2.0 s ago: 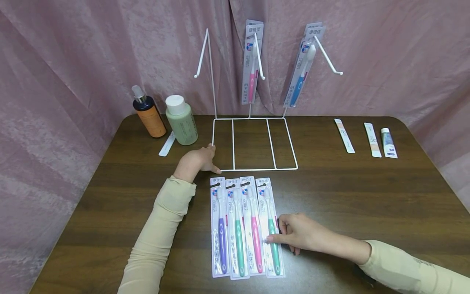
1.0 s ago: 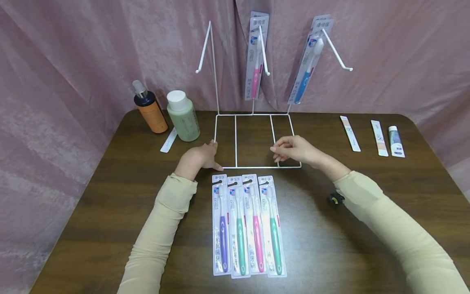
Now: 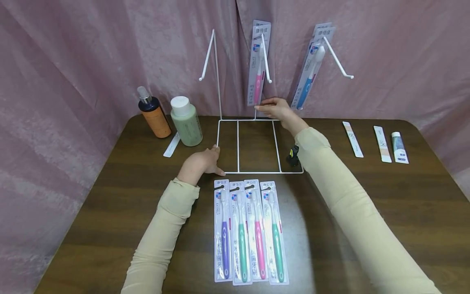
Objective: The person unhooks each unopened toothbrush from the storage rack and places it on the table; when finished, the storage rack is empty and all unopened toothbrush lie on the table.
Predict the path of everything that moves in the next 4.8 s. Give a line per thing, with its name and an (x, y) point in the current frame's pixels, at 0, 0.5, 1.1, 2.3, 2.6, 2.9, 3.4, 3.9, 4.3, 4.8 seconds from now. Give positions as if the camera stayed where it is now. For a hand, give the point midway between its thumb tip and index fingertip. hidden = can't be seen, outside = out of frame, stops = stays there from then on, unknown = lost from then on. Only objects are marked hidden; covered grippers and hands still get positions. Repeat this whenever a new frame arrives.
packaged pink toothbrush: (258, 65) (258, 66) (260, 74) (266, 100) (269, 109) (272, 120) (274, 136) (277, 149) (291, 180) (303, 207)
right hand: (257, 105) (254, 104) (255, 115) (263, 136) (270, 140) (273, 151) (275, 166) (279, 184) (286, 203) (298, 220)

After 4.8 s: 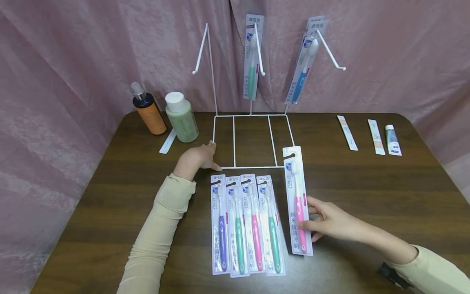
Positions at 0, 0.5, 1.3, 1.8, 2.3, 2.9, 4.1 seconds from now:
packaged pink toothbrush: (297, 201) (305, 213) (289, 222) stops
right hand: (293, 213) (300, 223) (293, 232) (294, 222) (280, 177) (255, 119) (249, 88)

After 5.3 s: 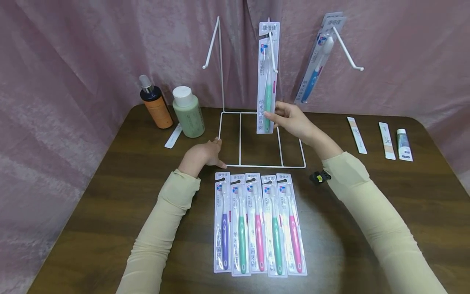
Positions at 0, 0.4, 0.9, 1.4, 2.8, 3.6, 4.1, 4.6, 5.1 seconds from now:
packaged green toothbrush: (268, 78) (272, 91) (273, 109) (278, 120) (331, 198) (320, 225) (311, 225) stops
right hand: (262, 112) (267, 125) (270, 146) (275, 161) (331, 226) (321, 244) (317, 246) (317, 205) (312, 146)

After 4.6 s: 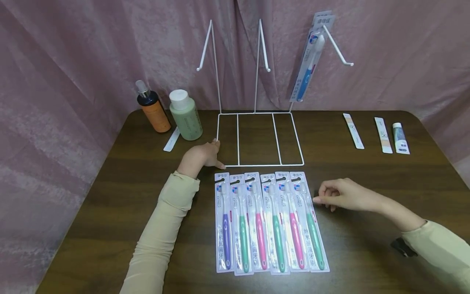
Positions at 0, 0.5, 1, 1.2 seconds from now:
right hand: (315, 201) (308, 143) (302, 105) unknown

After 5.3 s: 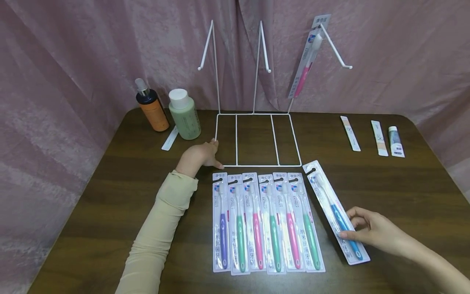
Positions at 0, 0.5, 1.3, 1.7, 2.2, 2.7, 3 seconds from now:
packaged blue toothbrush: (336, 212) (326, 219) stops
right hand: (337, 226) (330, 234) (332, 226) (328, 194) (317, 156) (312, 116) unknown

